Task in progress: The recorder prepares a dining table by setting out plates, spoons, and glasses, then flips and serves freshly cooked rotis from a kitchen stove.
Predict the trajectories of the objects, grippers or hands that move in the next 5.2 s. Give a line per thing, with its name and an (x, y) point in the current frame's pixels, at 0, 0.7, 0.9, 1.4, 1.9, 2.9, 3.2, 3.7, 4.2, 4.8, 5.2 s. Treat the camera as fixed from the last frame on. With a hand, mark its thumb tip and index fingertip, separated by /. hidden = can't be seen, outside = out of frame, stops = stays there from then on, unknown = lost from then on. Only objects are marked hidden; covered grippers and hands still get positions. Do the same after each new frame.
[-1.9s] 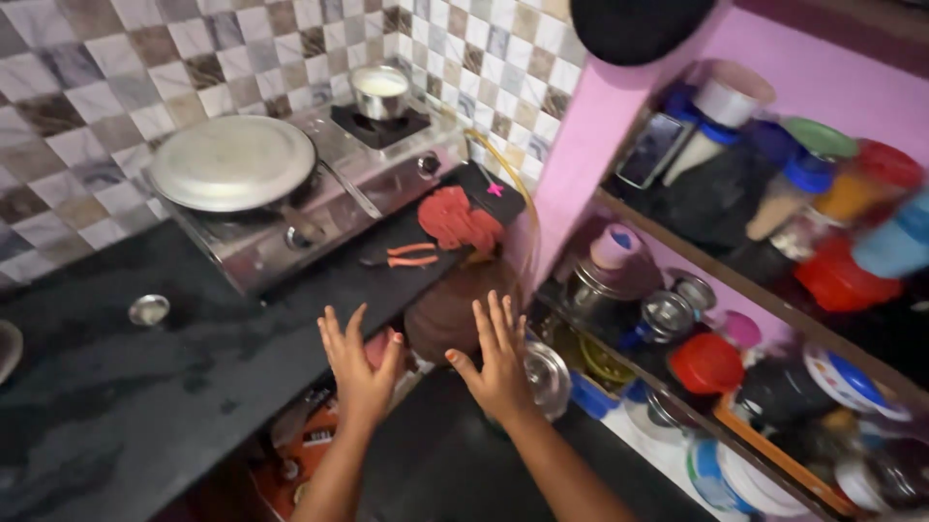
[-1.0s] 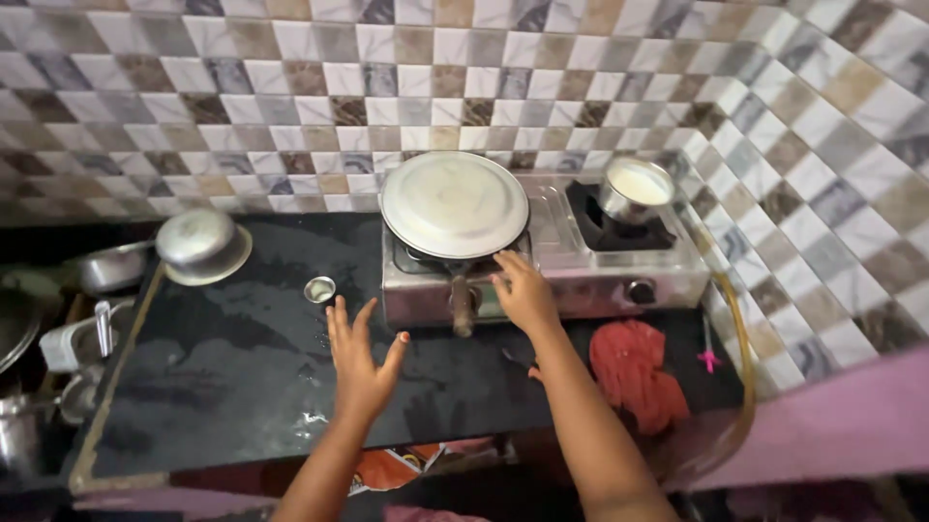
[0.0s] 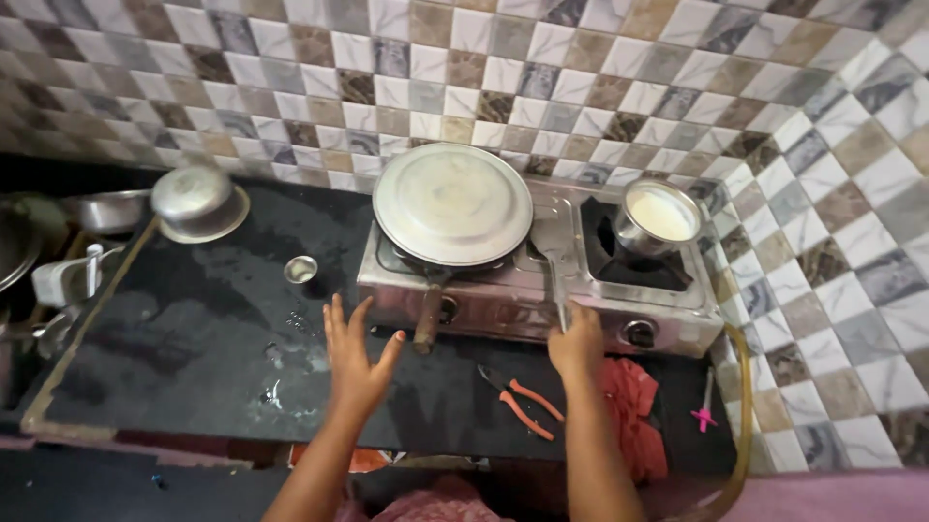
large aluminium lid plate: (453, 203) (453, 203) (453, 203) (423, 202) (427, 205) (424, 207) (404, 190) (212, 217) (208, 363) (197, 363) (181, 358)
steel spatula: (557, 283) (550, 305) (545, 308) (506, 306) (491, 277) (496, 290) stops
left hand: (401, 336)/(367, 299) (412, 306)/(387, 266) (426, 309)/(407, 266) (435, 299)/(429, 262) (410, 291)/(405, 250) (339, 306)/(314, 269) (329, 313)/(304, 278) (178, 349)/(190, 340) (87, 411)/(103, 405) (146, 378)/(110, 375) (148, 371)/(112, 361)
right hand: (559, 326)/(569, 299) (572, 377)/(576, 345) (567, 385)/(573, 351) (525, 380)/(530, 345) (500, 331)/(508, 304) (459, 264)/(458, 262) (433, 224)/(425, 208) (247, 168)/(258, 158) (281, 329)/(282, 332) (309, 295)/(324, 267) (288, 286)/(308, 257)

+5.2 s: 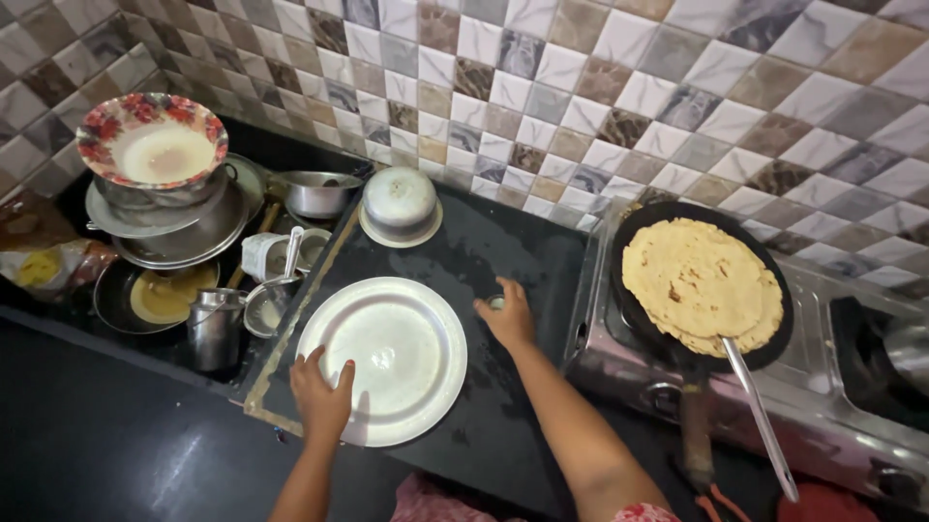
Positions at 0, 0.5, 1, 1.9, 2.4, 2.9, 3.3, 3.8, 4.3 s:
large aluminium lid plate: (382, 360) (383, 355) (332, 297) (308, 285) (308, 285) hidden hidden hidden hidden
small steel cup: (496, 303) (535, 268) (546, 277) (549, 278) (549, 278) hidden hidden hidden hidden
left hand: (352, 365)/(320, 347) (316, 400)/(299, 391) (302, 359)/(303, 351) (414, 315)/(381, 289) (618, 515)/(606, 441) outside outside unknown
right hand: (477, 302)/(500, 276) (513, 270)/(542, 253) (515, 284)/(542, 262) (537, 348)/(574, 308) outside unknown

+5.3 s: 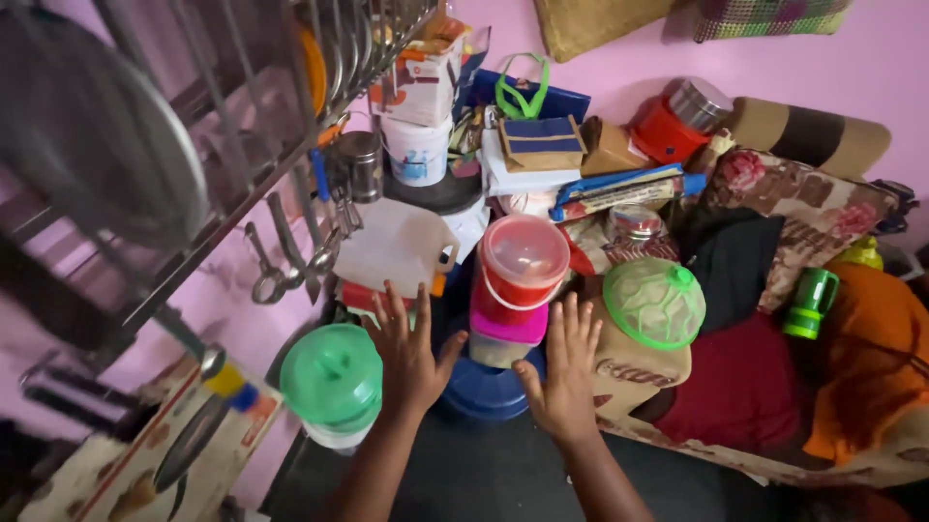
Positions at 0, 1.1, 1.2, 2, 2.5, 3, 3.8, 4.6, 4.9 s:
round steel dinner plate: hidden hidden hidden outside outside (413, 13) outside hidden hidden
left hand: (464, 331)/(420, 282) (400, 223)/(378, 195) (397, 219)/(375, 193) (376, 229)/(356, 205) (387, 246)/(364, 224) (384, 285)/(338, 262) outside unknown
right hand: (514, 359)/(561, 302) outside outside outside unknown

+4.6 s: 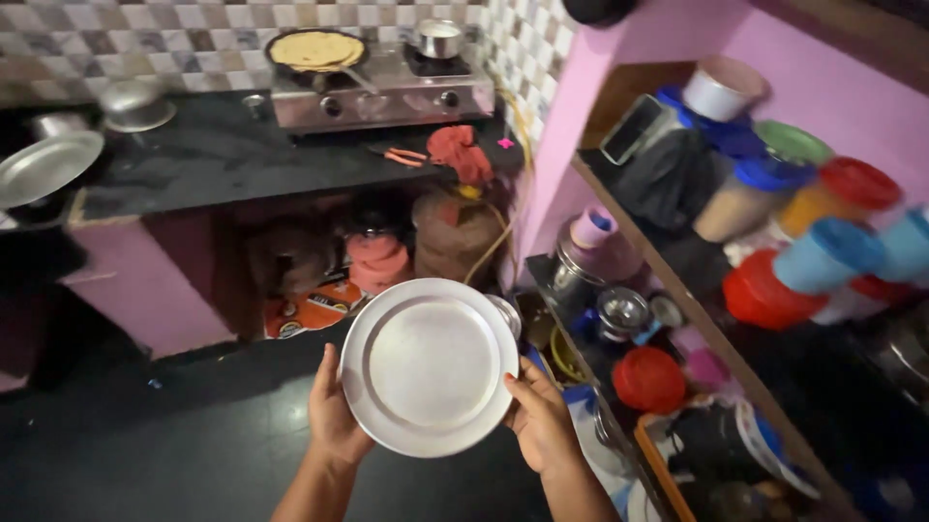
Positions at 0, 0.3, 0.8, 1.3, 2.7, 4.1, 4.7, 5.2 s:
steel spatula: (357, 78) (357, 78) (357, 78) (357, 78) (345, 80) (305, 45) (295, 3) (335, 9)
round steel dinner plate: (430, 367) (389, 332) (331, 237) (251, 210) (239, 99) (219, 42) (276, 57) (271, 62)
smooth yellow roti: (315, 49) (315, 49) (315, 49) (315, 49) (301, 42) (247, 25) (255, 21) (271, 55)
left hand: (329, 348)/(386, 338) (293, 330)/(344, 318) (241, 226)/(287, 218) (167, 212)/(215, 205) (185, 95)/(213, 97) (201, 46)/(231, 43) (226, 52)/(253, 51) (230, 59)/(252, 60)
right hand: (511, 376)/(501, 357) (463, 326)/(455, 309) (396, 234)/(392, 224) (314, 195)/(310, 191) (349, 90)/(356, 82) (316, 48)/(320, 41) (316, 7)/(312, 3) (347, 21)/(348, 11)

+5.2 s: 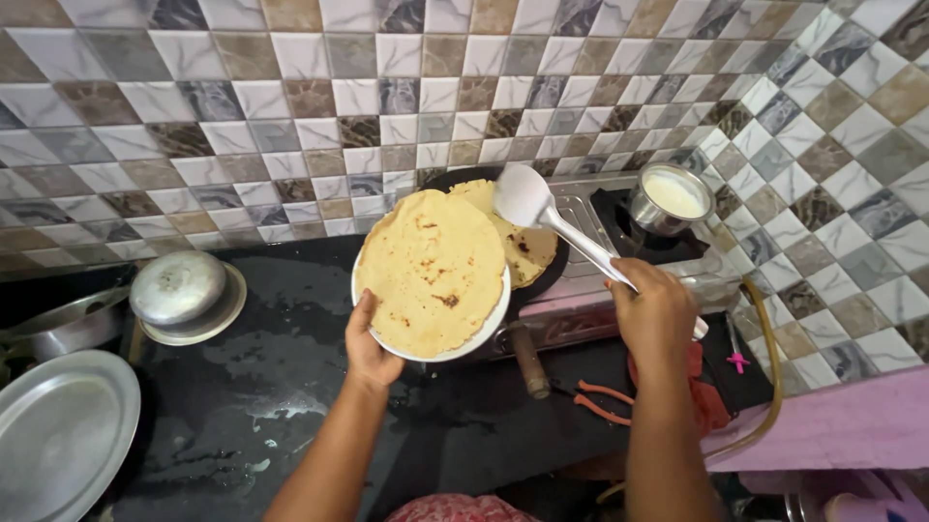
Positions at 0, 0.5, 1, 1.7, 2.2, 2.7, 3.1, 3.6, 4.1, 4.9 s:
steel spatula: (578, 239) (619, 278) (623, 282) (618, 284) (611, 302) (550, 289) (545, 275) (560, 244) (508, 290) (532, 294)
round steel dinner plate: (431, 286) (413, 283) (412, 279) (406, 276) (412, 274) (415, 272) (398, 273) (378, 272) (389, 279) (406, 290)
smooth yellow roti: (431, 273) (414, 273) (414, 269) (408, 266) (413, 263) (419, 263) (399, 263) (376, 262) hidden hidden
roti with dark char spots: (520, 244) (520, 244) (520, 244) (520, 244) (520, 244) (520, 244) (500, 220) (487, 184) (417, 264) (425, 278)
left hand: (368, 292)/(396, 275) (333, 298)/(372, 274) (332, 295)/(372, 272) (330, 293)/(368, 268) (335, 290)/(375, 265) (339, 287)/(378, 263) (321, 292)/(358, 265) (300, 296)/(336, 266) (337, 291)/(381, 267) (361, 302)/(386, 281)
right hand: (610, 280)/(616, 262) (632, 314)/(646, 302) (637, 320)/(650, 308) (635, 324)/(648, 310) (634, 342)/(645, 326) (570, 325)/(578, 310) (542, 285)/(549, 273) (564, 261)/(573, 249) (526, 308)/(529, 293) (564, 319)/(566, 300)

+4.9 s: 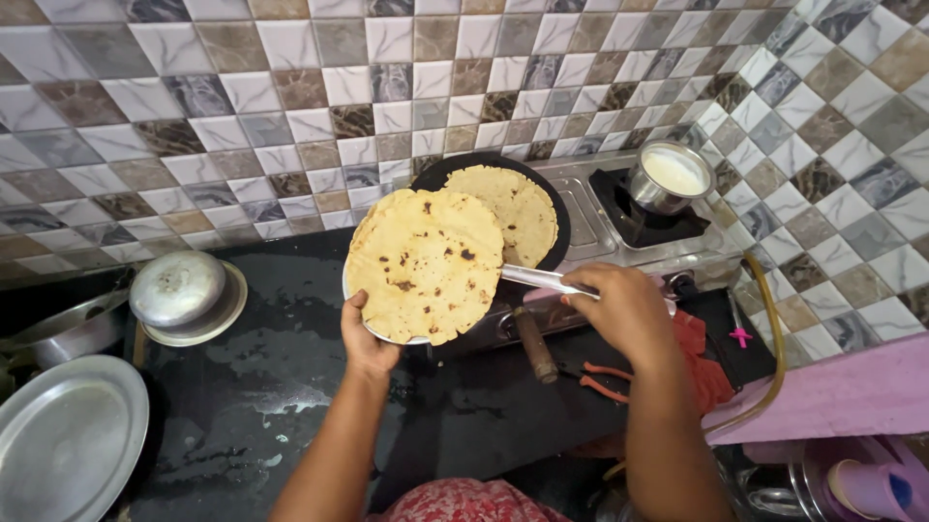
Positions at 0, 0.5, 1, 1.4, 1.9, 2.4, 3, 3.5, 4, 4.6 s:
steel spatula: (534, 277) (592, 241) (608, 241) (607, 247) (571, 267) (549, 260) (564, 227) (517, 244) (604, 232) (574, 265)
round steel dinner plate: (406, 278) (392, 274) (396, 274) (389, 277) (385, 273) (383, 275) (368, 274) hidden hidden hidden
roti with dark char spots: (427, 265) (403, 264) (404, 267) (395, 271) (390, 269) (390, 270) (374, 270) (469, 272) (465, 264) (463, 259)
pale roti with ragged edges: (511, 212) (511, 212) (511, 212) (511, 212) (511, 212) (496, 211) (490, 170) (388, 266) stops
left hand: (362, 293)/(386, 271) (341, 296)/(365, 270) (325, 297)/(359, 269) (315, 306)/(348, 277) (312, 302)/(344, 274) (309, 301)/(342, 275) (295, 304)/(327, 272) (333, 287)/(361, 259) (332, 286)/(360, 261) (309, 286)/(345, 259)
right hand: (567, 300)/(567, 282) (625, 275)/(634, 257) (621, 272)/(633, 256) (622, 282)/(635, 267) (596, 301)/(603, 285) (557, 277)/(564, 263) (571, 251)/(583, 235) (547, 274)/(553, 255) (615, 267)/(631, 247) (595, 297)/(607, 283)

